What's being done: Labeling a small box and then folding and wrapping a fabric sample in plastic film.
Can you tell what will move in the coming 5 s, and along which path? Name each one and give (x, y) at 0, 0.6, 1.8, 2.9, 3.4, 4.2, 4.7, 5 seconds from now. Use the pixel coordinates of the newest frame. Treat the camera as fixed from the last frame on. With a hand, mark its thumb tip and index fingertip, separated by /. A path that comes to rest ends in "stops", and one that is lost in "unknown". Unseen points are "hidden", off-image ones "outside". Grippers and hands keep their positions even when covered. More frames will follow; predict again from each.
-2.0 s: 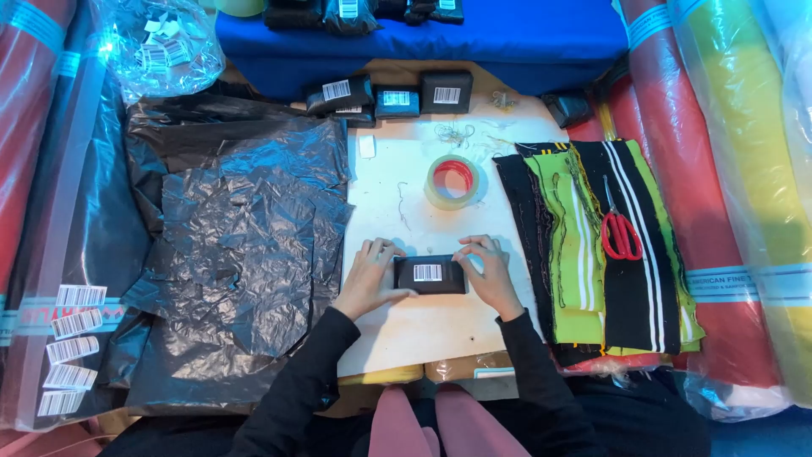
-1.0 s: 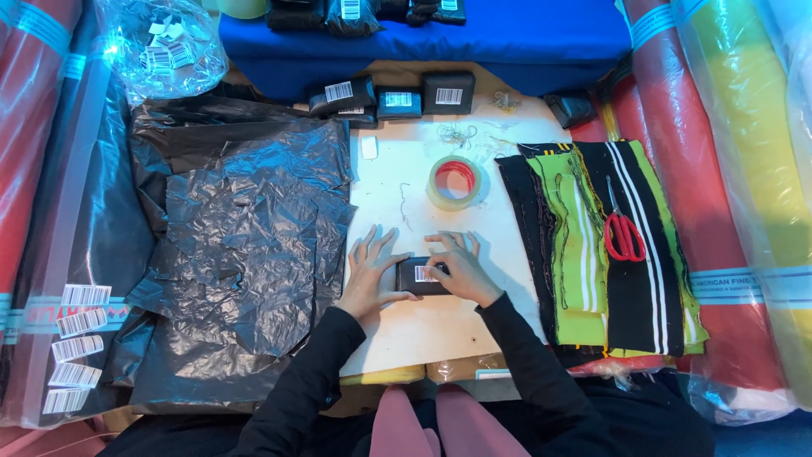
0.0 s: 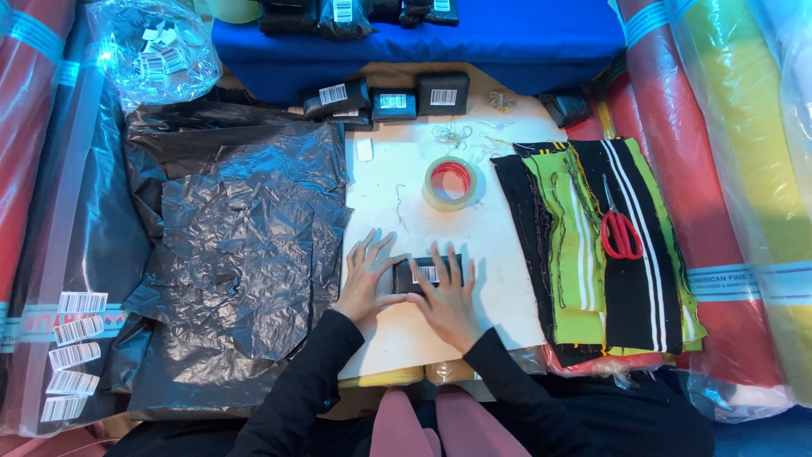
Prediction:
small black wrapped box with barcode label: (426, 275) (425, 275) (373, 152) (390, 87) stops
left hand: (411, 299)/(407, 259) (414, 300)/(405, 258) (351, 155)/(334, 146) (438, 215)/(428, 183) (443, 190)/(437, 192) (465, 210)/(457, 208) (468, 271)/(462, 263) (466, 287)/(462, 284)
right hand: (407, 295)/(409, 261) (428, 298)/(431, 264) (461, 252)/(456, 255) (466, 247)/(462, 251) (466, 247)/(462, 251) (470, 250)/(467, 240) (473, 267)/(469, 271) (490, 283)/(488, 287)

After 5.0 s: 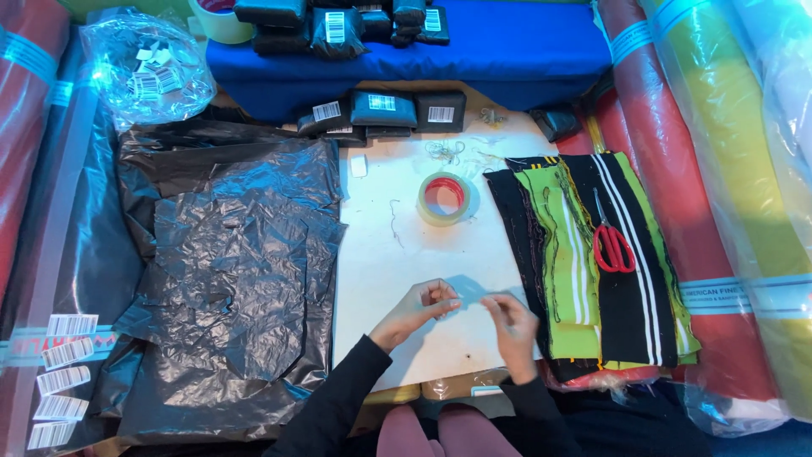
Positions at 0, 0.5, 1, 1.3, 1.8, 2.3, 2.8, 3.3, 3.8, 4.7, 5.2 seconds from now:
black fabric strip with white stripes: (625, 259) (625, 259) (625, 259) (625, 259) (625, 259) (625, 259) (619, 245) (587, 268) (512, 298) (436, 290) (405, 281)
red-handled scissors: (610, 239) (610, 239) (610, 239) (610, 239) (610, 239) (605, 233) (612, 223) (610, 228) (597, 236) (615, 255) (615, 255)
small black plastic film sheet: hidden (301, 274) (301, 275) (309, 273) (353, 291) (294, 262) (303, 258) hidden hidden hidden hidden
left hand: (459, 304)/(456, 300) (346, 275)/(347, 274) (318, 274)/(291, 251) (345, 286)/(328, 257) (400, 320)/(391, 281) (337, 268)/(308, 245) (368, 280)/(352, 253) (422, 298)/(422, 278) (482, 313)/(480, 299) (409, 301)/(411, 280) (344, 282)/(345, 273)
right hand: (484, 299)/(481, 303) (516, 357)/(514, 340) (518, 362)/(516, 354) (517, 370)/(513, 351) (469, 309)/(474, 291) (586, 254)/(622, 231) (591, 236)/(621, 227) (590, 254)/(608, 232) (586, 247)/(594, 243) (475, 250)/(479, 248) (506, 238)/(506, 243)

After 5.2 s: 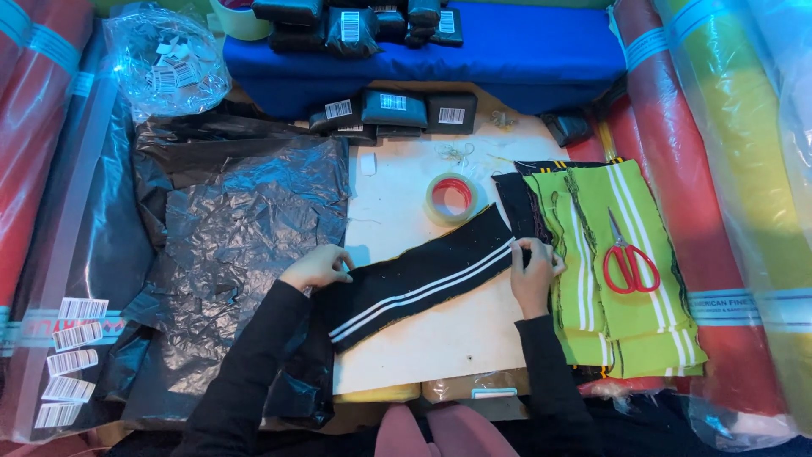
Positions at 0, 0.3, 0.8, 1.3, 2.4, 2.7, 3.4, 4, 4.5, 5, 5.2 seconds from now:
black fabric strip with white stripes: (412, 279) (409, 261) (406, 263) (425, 262) (453, 270) (457, 271) (450, 266) (386, 270) (370, 266) (365, 269) (397, 271)
left hand: (352, 279)/(353, 270) (332, 235)/(332, 220) (311, 257)/(302, 252) (313, 252)/(310, 252) (468, 293)/(469, 277) (426, 275)/(412, 276) (248, 270)/(246, 289) (389, 271)/(387, 272) (353, 260)/(349, 266) (340, 274)/(336, 277) (372, 281)/(366, 282)
right hand: (515, 242)/(515, 247) (534, 298)/(536, 320) (506, 243)/(515, 243) (523, 253)/(538, 254) (475, 277)/(483, 277) (523, 262)/(539, 255) (673, 248)/(679, 251) (445, 279)/(448, 270) (512, 267)/(514, 263) (484, 266)/(492, 269) (530, 266)/(546, 258)

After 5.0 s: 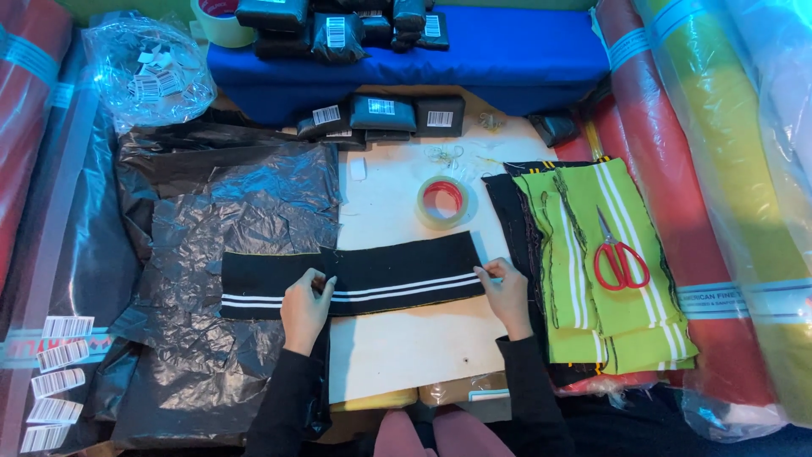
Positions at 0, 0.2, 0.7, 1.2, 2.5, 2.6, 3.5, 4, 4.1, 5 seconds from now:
black fabric strip with white stripes: (355, 278) (388, 279) (409, 277) (405, 277) (396, 280) (412, 276) (410, 274) (412, 274) (412, 274) (396, 275)
left hand: (332, 282)/(327, 285) (364, 288)/(358, 289) (388, 282)/(382, 281) (354, 286)/(352, 285) (285, 281)/(278, 276) (294, 278)/(286, 271) (412, 271)/(408, 271) (412, 275)/(405, 269) (412, 276)/(406, 268) (345, 281)/(338, 267)
right hand: (475, 269)/(483, 271) (520, 268)/(536, 259) (531, 263)/(543, 259) (523, 271)/(532, 271) (494, 276)/(502, 272) (516, 268)/(528, 260) (457, 270)/(460, 269) (473, 277)/(481, 265) (477, 276)/(482, 266) (453, 281)/(460, 277)

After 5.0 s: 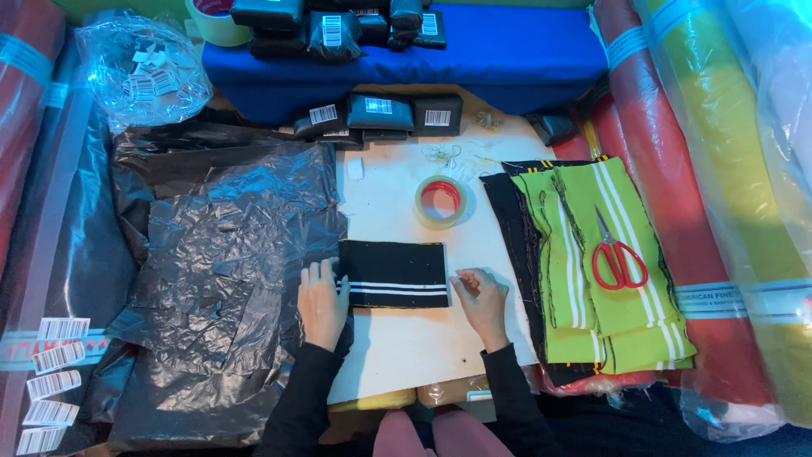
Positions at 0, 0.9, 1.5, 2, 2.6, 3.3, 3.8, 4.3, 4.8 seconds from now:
black fabric strip with white stripes: (393, 274) (408, 275) (406, 279) (413, 276) (407, 277) (396, 279) (407, 276) (403, 276) (393, 277)
left hand: (342, 280)/(335, 266) (447, 299)/(440, 271) (436, 262)/(427, 254) (436, 259)/(430, 241) (412, 255)/(414, 233) (401, 253)/(404, 231) (407, 275)/(403, 266) (412, 260)/(411, 267) (389, 262)/(377, 254)
right hand: (451, 280)/(457, 276) (443, 280)/(450, 264) (440, 293)/(438, 279) (449, 297)/(436, 288) (425, 302)/(414, 302) (398, 286)/(404, 257) (417, 302)/(442, 278) (424, 299)/(415, 292) (394, 294)/(387, 276)

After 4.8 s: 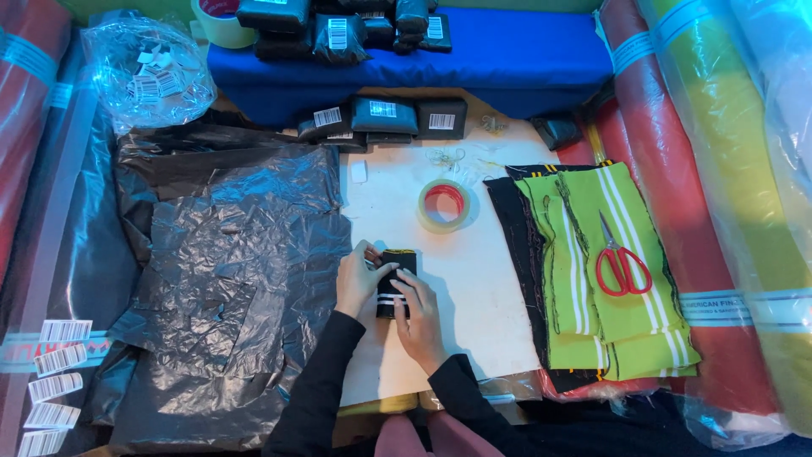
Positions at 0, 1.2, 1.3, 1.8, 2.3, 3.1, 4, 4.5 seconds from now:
black fabric strip with white stripes: (396, 282) (399, 284) (398, 284) (400, 290) (423, 298) (505, 231) stops
small black plastic film sheet: (315, 292) (315, 292) (315, 292) (315, 292) (315, 292) (354, 296) (406, 304) (372, 290)
left hand: (392, 266)/(380, 258) (381, 296)/(383, 283) (381, 305)/(380, 287) (387, 304)/(386, 297) (412, 290)/(413, 268) (376, 301)/(357, 267) (387, 306)/(377, 266) (333, 284)/(332, 284)
right hand: (397, 299)/(391, 281) (410, 303)/(418, 277) (407, 305)/(409, 280) (403, 300)/(407, 270) (425, 314)/(419, 283) (510, 243)/(505, 227) (421, 291)/(413, 271) (418, 294)/(419, 265)

